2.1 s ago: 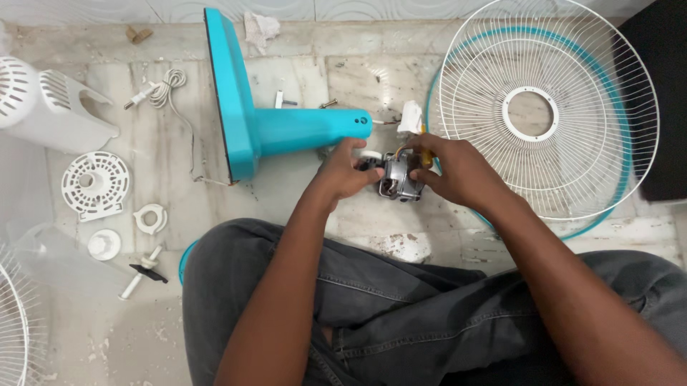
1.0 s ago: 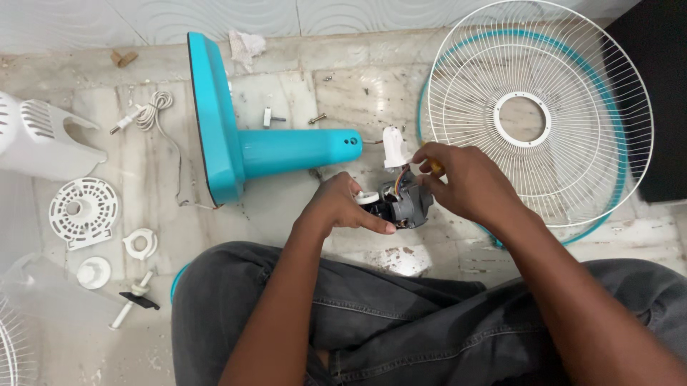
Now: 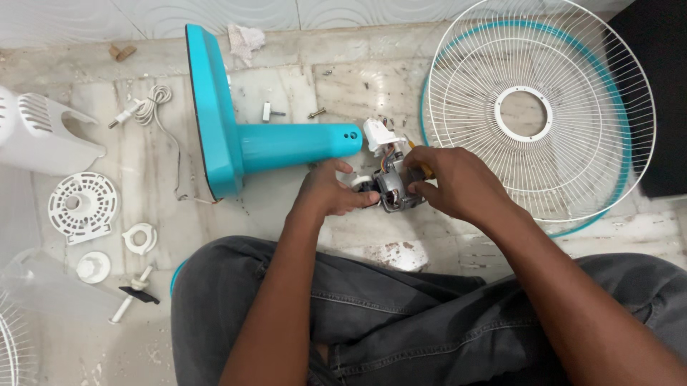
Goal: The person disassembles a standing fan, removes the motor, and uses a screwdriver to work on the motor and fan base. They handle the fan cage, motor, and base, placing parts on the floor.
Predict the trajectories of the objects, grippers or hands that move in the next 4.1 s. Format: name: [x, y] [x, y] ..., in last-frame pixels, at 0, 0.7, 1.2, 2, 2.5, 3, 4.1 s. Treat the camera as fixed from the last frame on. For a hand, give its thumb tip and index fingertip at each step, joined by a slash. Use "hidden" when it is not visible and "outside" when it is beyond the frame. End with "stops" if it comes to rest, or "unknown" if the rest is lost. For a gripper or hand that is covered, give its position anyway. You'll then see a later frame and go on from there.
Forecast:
yellow-handled screwdriver: [423, 164] [417, 165] [432, 141] [446, 112] [459, 115] [457, 130] [385, 154]
left hand: [378, 198]/[347, 171] [355, 157]/[344, 168] [360, 152]/[348, 148] [354, 136]/[351, 108] [357, 150]/[359, 114] [353, 138]/[351, 108] [318, 170]/[320, 121]
right hand: [412, 191]/[408, 166] [407, 184]/[405, 165] [425, 145]/[413, 128] [427, 122]/[439, 132] [435, 113]/[429, 96] [428, 137]/[431, 129] [405, 206]/[380, 164]

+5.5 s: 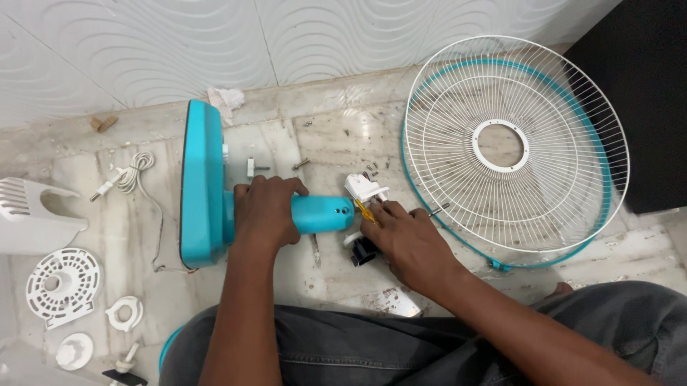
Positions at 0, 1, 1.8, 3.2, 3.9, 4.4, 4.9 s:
metal fan motor with white mount: [376, 231] [377, 249] stops
teal fan base with stem: [225, 198] [204, 208] stops
yellow-handled screwdriver: [364, 210] [281, 189] [282, 155] [243, 155] [247, 151] [245, 151] [234, 143]
long metal bolt: [301, 164] [301, 164] [301, 164] [301, 164] [301, 164] [279, 165] [257, 139]
left hand: [291, 241]/[303, 198] [252, 149]/[271, 155] [282, 162]/[279, 167] [249, 168]/[246, 166] [247, 158]/[247, 161] [246, 161]/[244, 160] [246, 163]/[237, 148]
right hand: [390, 248]/[364, 220] [321, 220]/[308, 214] [302, 121]/[299, 121] [290, 175]/[284, 176] [266, 128]/[260, 124] [274, 156]/[269, 150] [257, 146]/[255, 141]

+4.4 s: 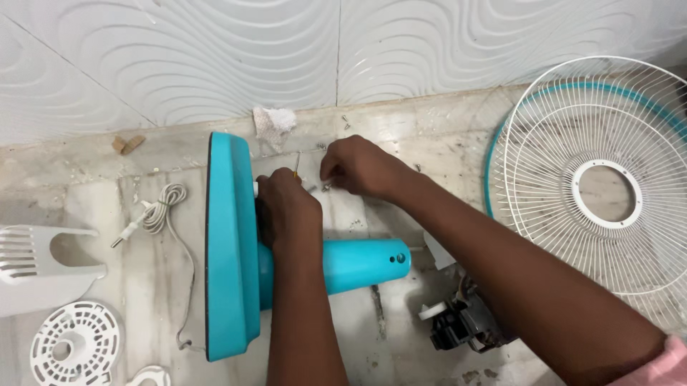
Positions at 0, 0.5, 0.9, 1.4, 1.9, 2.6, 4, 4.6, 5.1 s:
yellow-handled screwdriver: [296, 174] [283, 163] [288, 161] hidden hidden hidden hidden hidden [401, 151]
long metal bolt: [327, 184] [309, 157] [317, 157] stops
bunch of small screws: [451, 216] [451, 216] [451, 216] [451, 216] [451, 216] [451, 216] [448, 205] [438, 196] [423, 158]
left hand: [297, 186]/[294, 183] [297, 188]/[286, 168] [306, 185]/[289, 165] [302, 195]/[273, 141] [319, 180]/[315, 169] [327, 183]/[324, 175] [424, 200]/[433, 197] [421, 188]/[426, 189] [402, 177]/[405, 154]
right hand: [333, 182]/[326, 175] [315, 170]/[312, 164] [319, 200]/[315, 195] [360, 159]/[359, 147] [412, 153]/[407, 151] [415, 134]/[414, 124] [442, 208]/[464, 206] [439, 185]/[441, 184] [424, 156]/[425, 148]

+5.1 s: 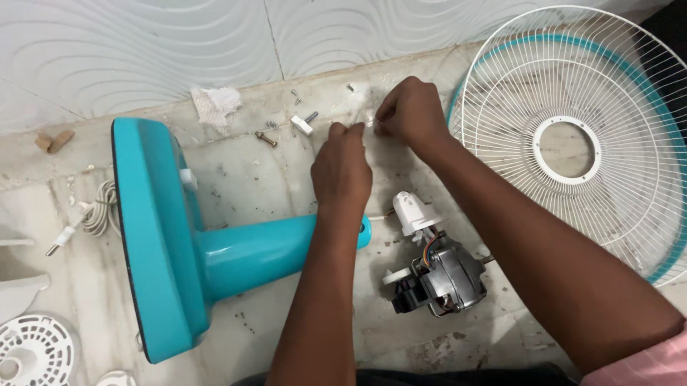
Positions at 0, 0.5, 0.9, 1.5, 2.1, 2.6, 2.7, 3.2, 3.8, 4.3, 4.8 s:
metal fan motor with white mount: [445, 276] [445, 276] [445, 276] [445, 276] [434, 276] [435, 292] [435, 298] [422, 285] [415, 283] stops
teal fan base with stem: [199, 250] [199, 250] [199, 250] [199, 250] [206, 237] [216, 254] [218, 262] [232, 258] [230, 267] stops
yellow-handled screwdriver: [354, 122] [356, 129] [358, 146] [426, 256] [457, 224] [432, 244] [434, 249] [423, 241] [589, 188] outside outside
white wire fan grille with open hub: [574, 148] [574, 148] [574, 148] [574, 148] [574, 148] [574, 148] [574, 148] [574, 148] [574, 148] [570, 142] [584, 131]
left hand: [358, 148]/[359, 126] [354, 138]/[351, 113] [353, 159]/[356, 140] [416, 224]/[409, 216] [310, 259]/[308, 208] [299, 275]/[320, 224] [307, 291]/[325, 231] [318, 294]/[331, 229] [454, 184]/[436, 165] [463, 158]/[434, 136] [496, 156]/[474, 120]
right hand: [381, 126]/[381, 118] [409, 123]/[408, 117] [460, 238]/[457, 222] [424, 297]/[438, 254] [411, 336]/[444, 236] [445, 327]/[433, 263] [447, 339]/[434, 269] [438, 316]/[419, 257] [565, 207]/[593, 178] outside outside

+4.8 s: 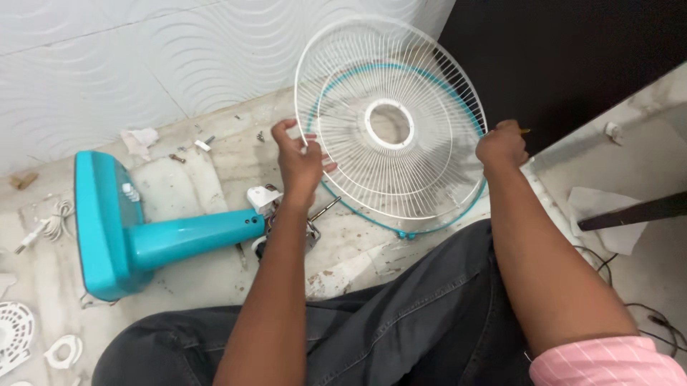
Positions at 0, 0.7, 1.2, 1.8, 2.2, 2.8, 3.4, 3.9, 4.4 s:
yellow-handled screwdriver: [521, 132] [332, 132] [27, 282] outside outside [174, 195] [376, 173] [357, 188] [299, 195]
white wire fan grille with open hub: [390, 121] [149, 151] outside outside outside outside hidden hidden hidden
left hand: [316, 143]/[297, 123] outside outside outside outside [66, 245]/outside [333, 181]/[316, 162] [307, 198]/[311, 176] [212, 255]/[220, 223]
right hand: [492, 137]/[500, 131] [306, 121]/[306, 125] outside outside outside [131, 204]/[130, 177] [359, 210]/[367, 192] [361, 220]/[355, 217] [283, 279]/[285, 201]

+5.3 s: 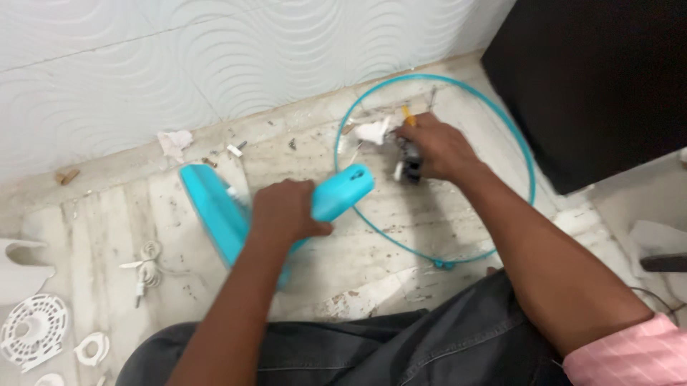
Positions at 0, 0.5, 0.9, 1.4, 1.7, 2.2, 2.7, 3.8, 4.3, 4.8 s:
metal fan motor with white mount: [409, 149] [417, 126] [429, 124] stops
teal fan base with stem: [245, 223] [297, 217] [300, 222] [299, 241] [325, 245] [348, 224] [347, 227] [332, 228] [332, 229] [331, 240]
yellow-handled screwdriver: [409, 116] [415, 102] [406, 133] [351, 237] [394, 227] [421, 168] [308, 262] [340, 249] [341, 263] [335, 268]
left hand: [330, 230]/[311, 195] [370, 207]/[344, 194] [349, 192]/[348, 185] [221, 184]/[219, 173] [268, 220]/[267, 209] [301, 229]/[290, 202] [298, 218]/[292, 190] [303, 220]/[300, 200] [302, 222]/[299, 199] [303, 227]/[301, 201]
right hand: [420, 167]/[399, 136] [432, 134]/[404, 117] [407, 168]/[384, 128] [319, 297]/[331, 220] [376, 264]/[371, 214] [416, 202]/[390, 162] [309, 311]/[303, 265] [330, 249]/[340, 241] [337, 263]/[344, 258] [331, 267]/[335, 261]

